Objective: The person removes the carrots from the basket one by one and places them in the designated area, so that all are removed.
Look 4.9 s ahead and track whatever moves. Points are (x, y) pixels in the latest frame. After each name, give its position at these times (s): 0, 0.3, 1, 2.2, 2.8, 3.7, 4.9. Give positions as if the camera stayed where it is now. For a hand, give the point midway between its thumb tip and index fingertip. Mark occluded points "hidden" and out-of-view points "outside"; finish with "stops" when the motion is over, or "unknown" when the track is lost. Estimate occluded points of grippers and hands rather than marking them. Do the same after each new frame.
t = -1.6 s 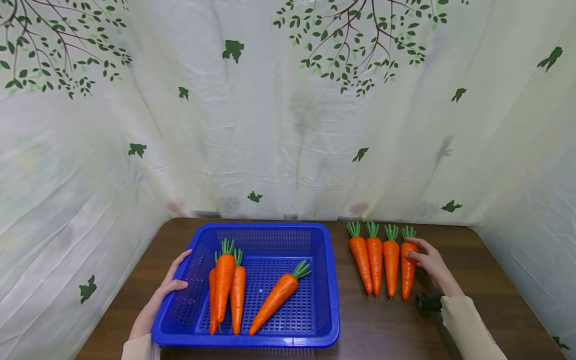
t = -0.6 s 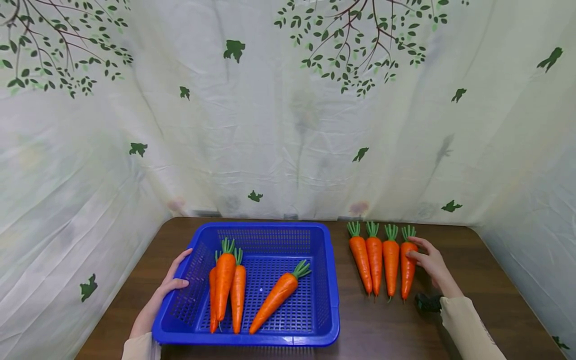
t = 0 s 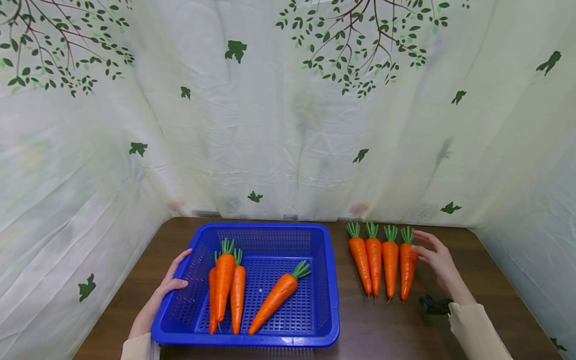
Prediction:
right hand: (404, 237) (394, 233) (362, 232) (304, 241) (286, 249) (273, 264) (266, 274)

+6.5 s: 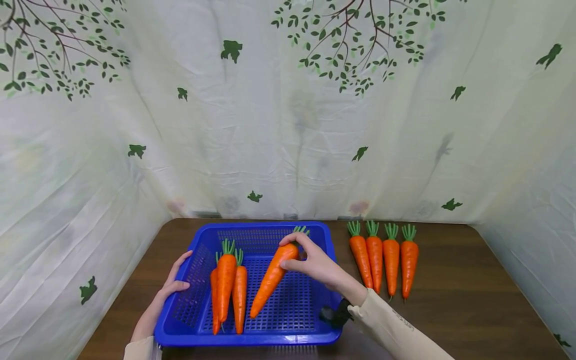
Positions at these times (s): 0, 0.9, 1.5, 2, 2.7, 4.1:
orange carrot with green top: (275, 273) (297, 278) (301, 279) (310, 282) (341, 289) (366, 309)
right hand: (273, 254) (285, 255) (285, 256) (295, 259) (325, 264) (351, 285)

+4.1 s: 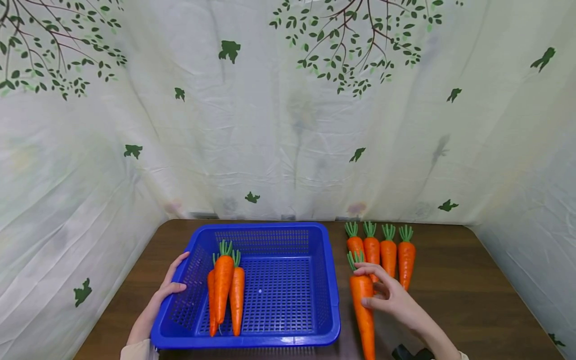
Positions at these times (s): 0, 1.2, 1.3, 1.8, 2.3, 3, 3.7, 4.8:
orange carrot with green top: (364, 310) (372, 334) (373, 336) (375, 342) (375, 340) (366, 340) stops
right hand: (349, 286) (358, 319) (358, 322) (361, 332) (360, 331) (357, 325) (358, 324) (357, 315)

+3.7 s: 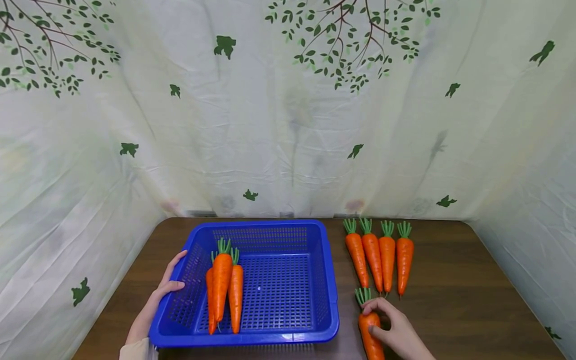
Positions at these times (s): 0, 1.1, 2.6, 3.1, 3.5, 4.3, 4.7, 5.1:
right hand: (357, 320) (356, 312) (293, 268) (262, 264) (246, 260) (224, 261) (216, 263) (215, 262)

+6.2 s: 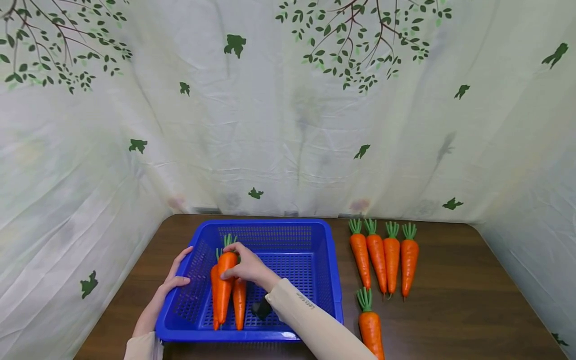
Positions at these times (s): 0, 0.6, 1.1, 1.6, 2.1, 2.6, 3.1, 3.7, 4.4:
orange carrot with green top: (226, 279) (223, 282) (230, 271) (235, 267) (243, 266) (252, 266) (262, 264) (282, 265) (302, 272)
right hand: (214, 265) (211, 267) (218, 255) (224, 249) (232, 244) (241, 243) (252, 240) (272, 239) (292, 244)

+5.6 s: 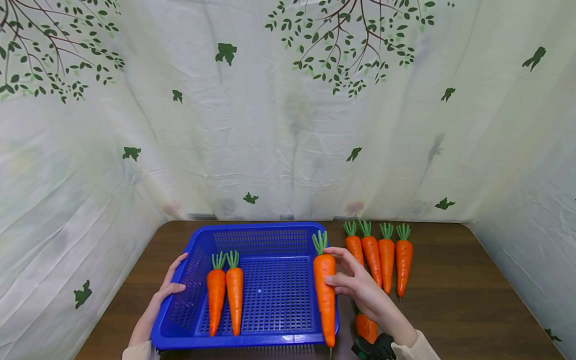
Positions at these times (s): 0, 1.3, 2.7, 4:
orange carrot with green top: (326, 292) (365, 315) (391, 334) (393, 340)
right hand: (316, 262) (355, 288) (383, 314) (382, 329)

